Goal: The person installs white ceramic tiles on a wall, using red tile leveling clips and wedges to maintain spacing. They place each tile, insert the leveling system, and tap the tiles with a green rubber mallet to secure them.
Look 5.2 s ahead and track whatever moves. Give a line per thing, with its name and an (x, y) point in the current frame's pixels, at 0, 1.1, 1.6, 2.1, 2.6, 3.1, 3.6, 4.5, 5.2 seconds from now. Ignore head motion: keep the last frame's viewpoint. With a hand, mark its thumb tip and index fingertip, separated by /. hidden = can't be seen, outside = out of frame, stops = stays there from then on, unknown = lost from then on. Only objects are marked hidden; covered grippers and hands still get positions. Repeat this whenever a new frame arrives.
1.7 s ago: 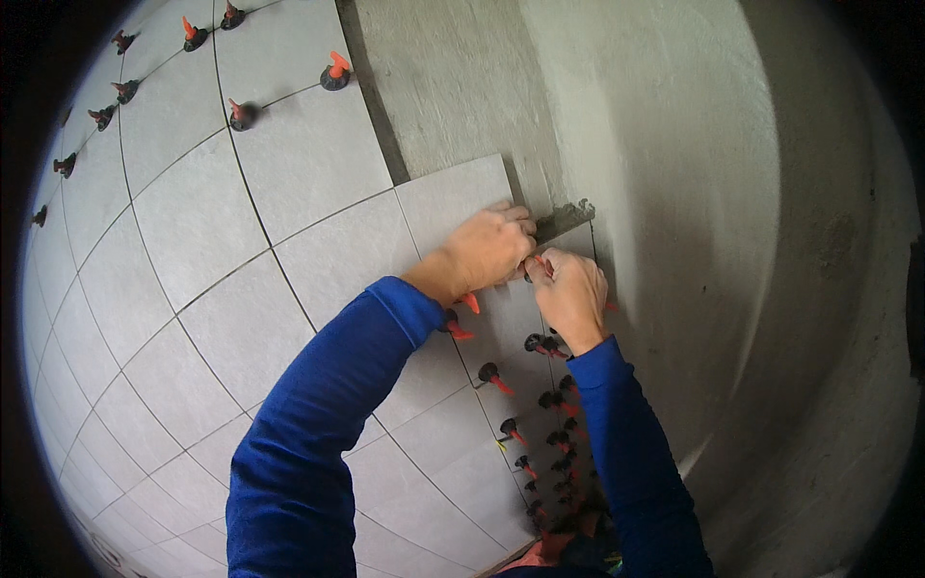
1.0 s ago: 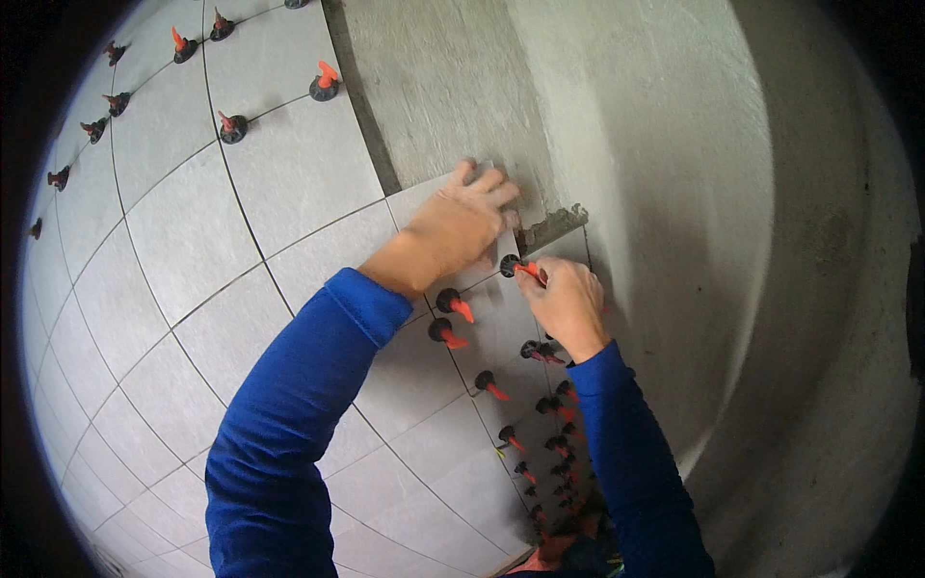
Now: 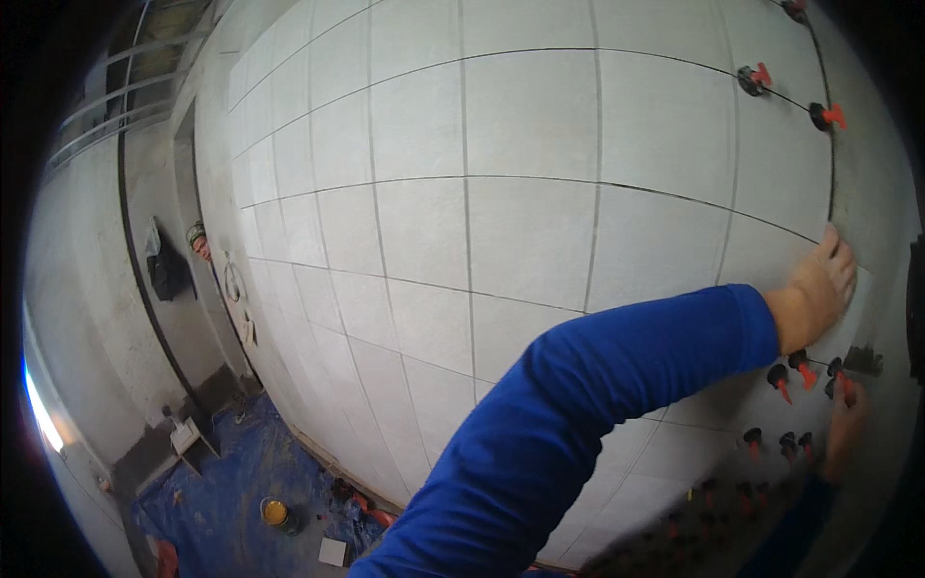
left hand: (834, 303)/(847, 277) (830, 307)/(841, 281) (789, 318)/(841, 277) (775, 327)/(838, 275) (769, 327)/(836, 276) (804, 275)/(838, 252) (798, 233)/(808, 226) (816, 348)/(836, 347) (809, 365)/(825, 367)
right hand: (842, 382)/(845, 386) (842, 379)/(845, 380) (831, 380)/(834, 398) (830, 375)/(832, 398) (831, 377)/(831, 395) (851, 358)/(848, 379) (840, 351)/(834, 353) (827, 377)/(830, 390) (827, 379)/(827, 390)

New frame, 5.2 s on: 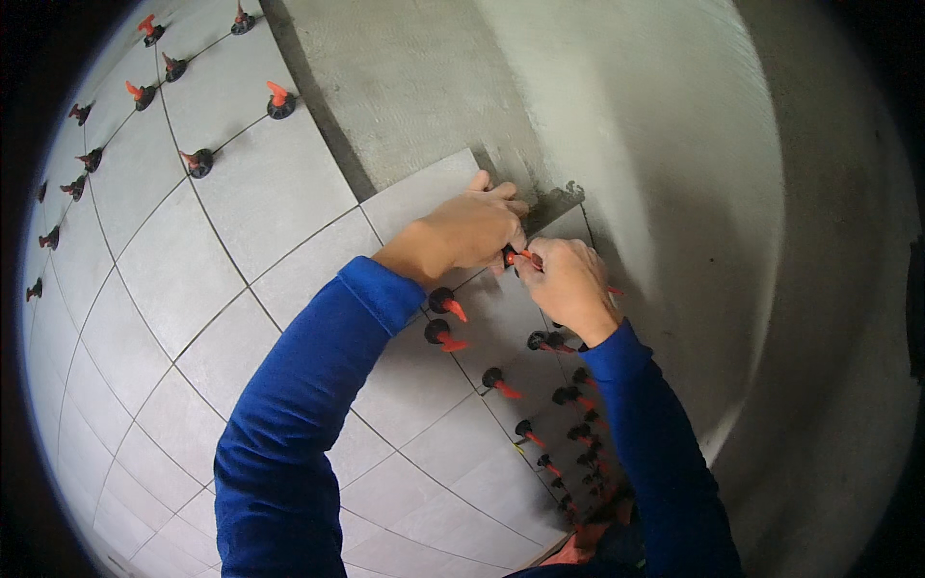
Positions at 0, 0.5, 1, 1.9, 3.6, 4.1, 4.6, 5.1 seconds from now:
black tile leveling clip with red handle: hidden hidden hidden hidden (586, 304) (588, 311) (488, 307) hidden
left hand: (495, 269)/(515, 253) (498, 274)/(514, 255) (498, 276)/(510, 254) (502, 262)/(515, 258) (397, 351)/(421, 311) (399, 345)/(413, 310) (425, 323)/(425, 304) (409, 305)/(404, 287)
right hand: (520, 262)/(534, 267) (520, 263)/(532, 266) (519, 263)/(533, 266) (525, 259)/(539, 264) (547, 296)/(556, 297) (551, 307)/(557, 304) (444, 324)/(464, 292) (513, 226)/(518, 215)

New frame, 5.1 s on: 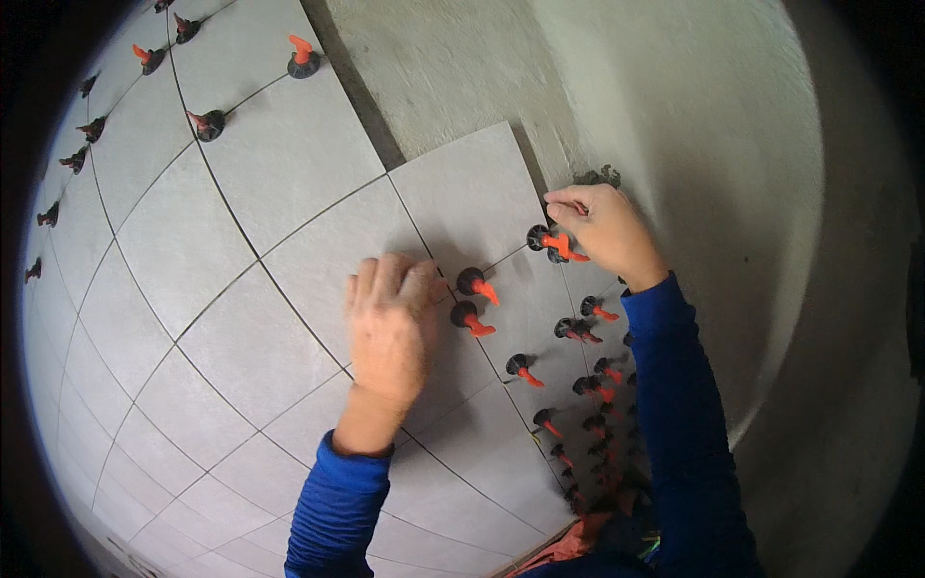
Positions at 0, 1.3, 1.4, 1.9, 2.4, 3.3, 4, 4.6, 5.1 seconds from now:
black tile leveling clip with red handle: hidden hidden hidden hidden hidden (555, 193) (459, 186) (427, 180) (423, 186)
left hand: (434, 285)/(431, 264) (400, 170)/(388, 166) (400, 169)/(388, 165) (403, 174)/(390, 168) (404, 171)/(389, 167) (392, 150)/(389, 147) (426, 188)/(413, 204) (399, 162)/(390, 150) (403, 154)/(400, 142)
right hand: (548, 207)/(552, 195) (547, 213)/(570, 223) (548, 213)/(569, 222) (547, 216)/(559, 219) (545, 218)/(552, 218) (544, 198)/(523, 180) (455, 167)/(451, 176) (432, 175)/(440, 178) (432, 179)/(443, 183)

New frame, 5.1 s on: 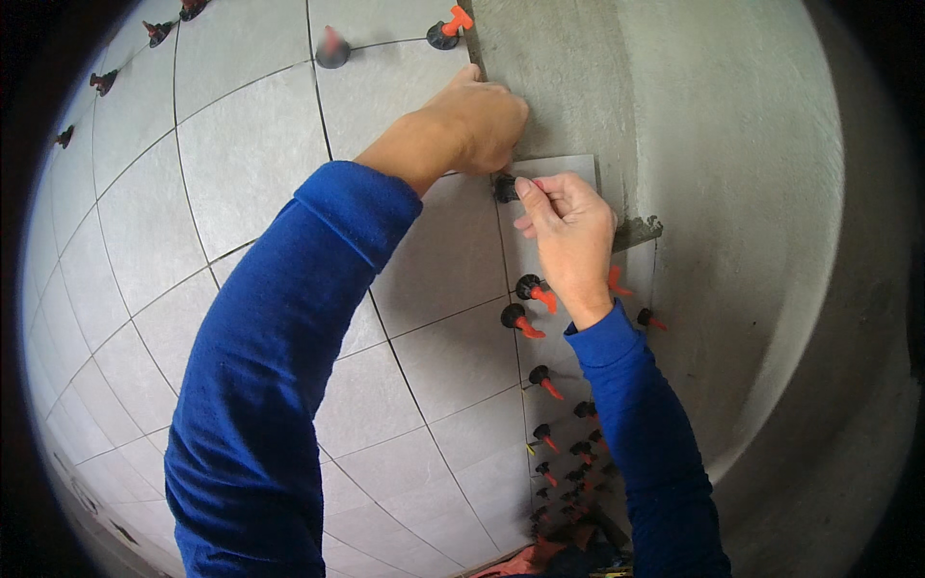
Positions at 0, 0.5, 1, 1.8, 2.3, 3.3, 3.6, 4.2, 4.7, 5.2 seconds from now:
left hand: (492, 152)/(491, 141) (497, 151)/(499, 140) (497, 150)/(494, 143) (497, 157)/(488, 146) (490, 156)/(487, 145) (482, 160)/(475, 159) (474, 160)/(477, 159) (481, 210)/(493, 169) stops
right hand: (520, 184)/(526, 191) (511, 190)/(522, 191) (506, 202)/(517, 182) (497, 204)/(519, 189) (496, 203)/(511, 184) (482, 203)/(509, 187) (483, 201)/(511, 189) (489, 202)/(512, 188) (494, 203)/(513, 186) (499, 199)/(510, 191)

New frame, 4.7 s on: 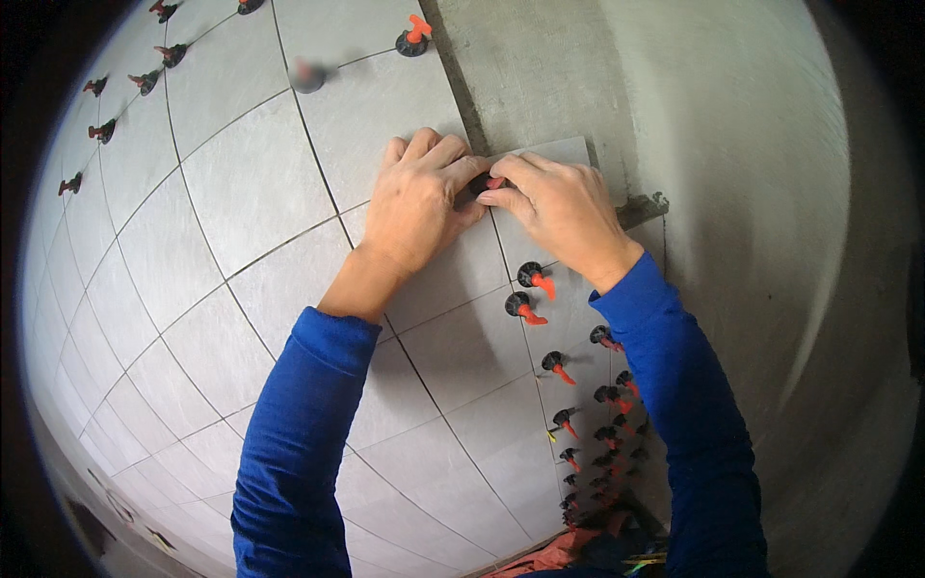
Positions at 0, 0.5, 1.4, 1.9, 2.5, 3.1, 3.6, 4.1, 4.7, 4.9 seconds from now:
left hand: (475, 203)/(483, 165) (477, 201)/(481, 164) (476, 198)/(479, 174) (472, 203)/(477, 173) (482, 197)/(488, 165) (496, 207)/(492, 176) (496, 206)/(514, 171) stops
right hand: (483, 197)/(503, 178) (488, 192)/(499, 184) (506, 188)/(491, 185) (503, 186)/(494, 185) (509, 187)/(504, 180) (499, 189)/(495, 168) (497, 192)/(494, 171) (494, 193)/(502, 178) (487, 197)/(510, 185) (480, 198)/(506, 185)

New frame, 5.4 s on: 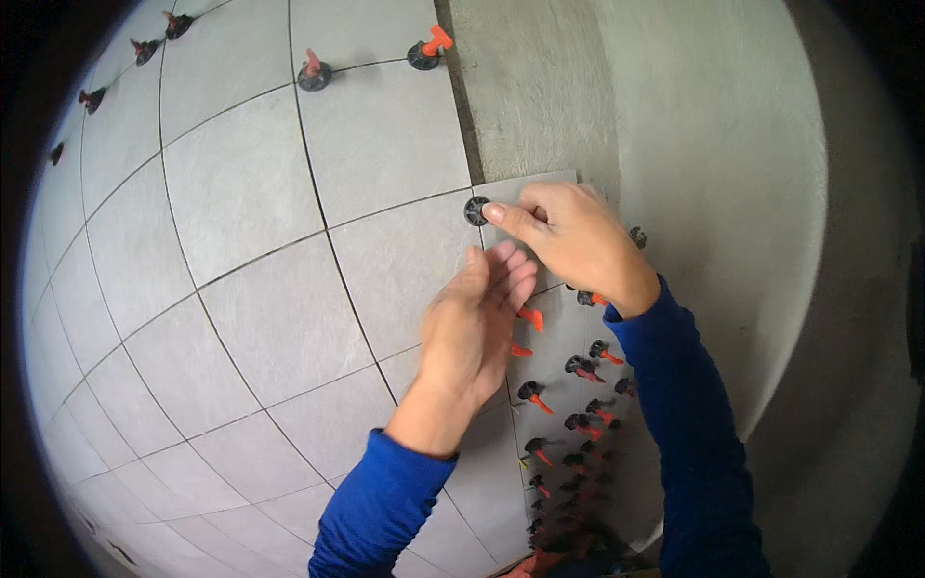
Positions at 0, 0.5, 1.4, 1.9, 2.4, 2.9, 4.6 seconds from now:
left hand: (468, 246)/(509, 251) (474, 211)/(511, 197) (490, 194)/(516, 196) (482, 218)/(513, 187) (487, 220)/(504, 171) (476, 213)/(509, 177) (464, 232)/(468, 209)
right hand: (492, 215)/(535, 232) (495, 209)/(503, 230) (500, 206)/(502, 226) (494, 205)/(501, 221) (503, 202)/(503, 205) (506, 207)/(505, 210) (481, 218)/(489, 240)

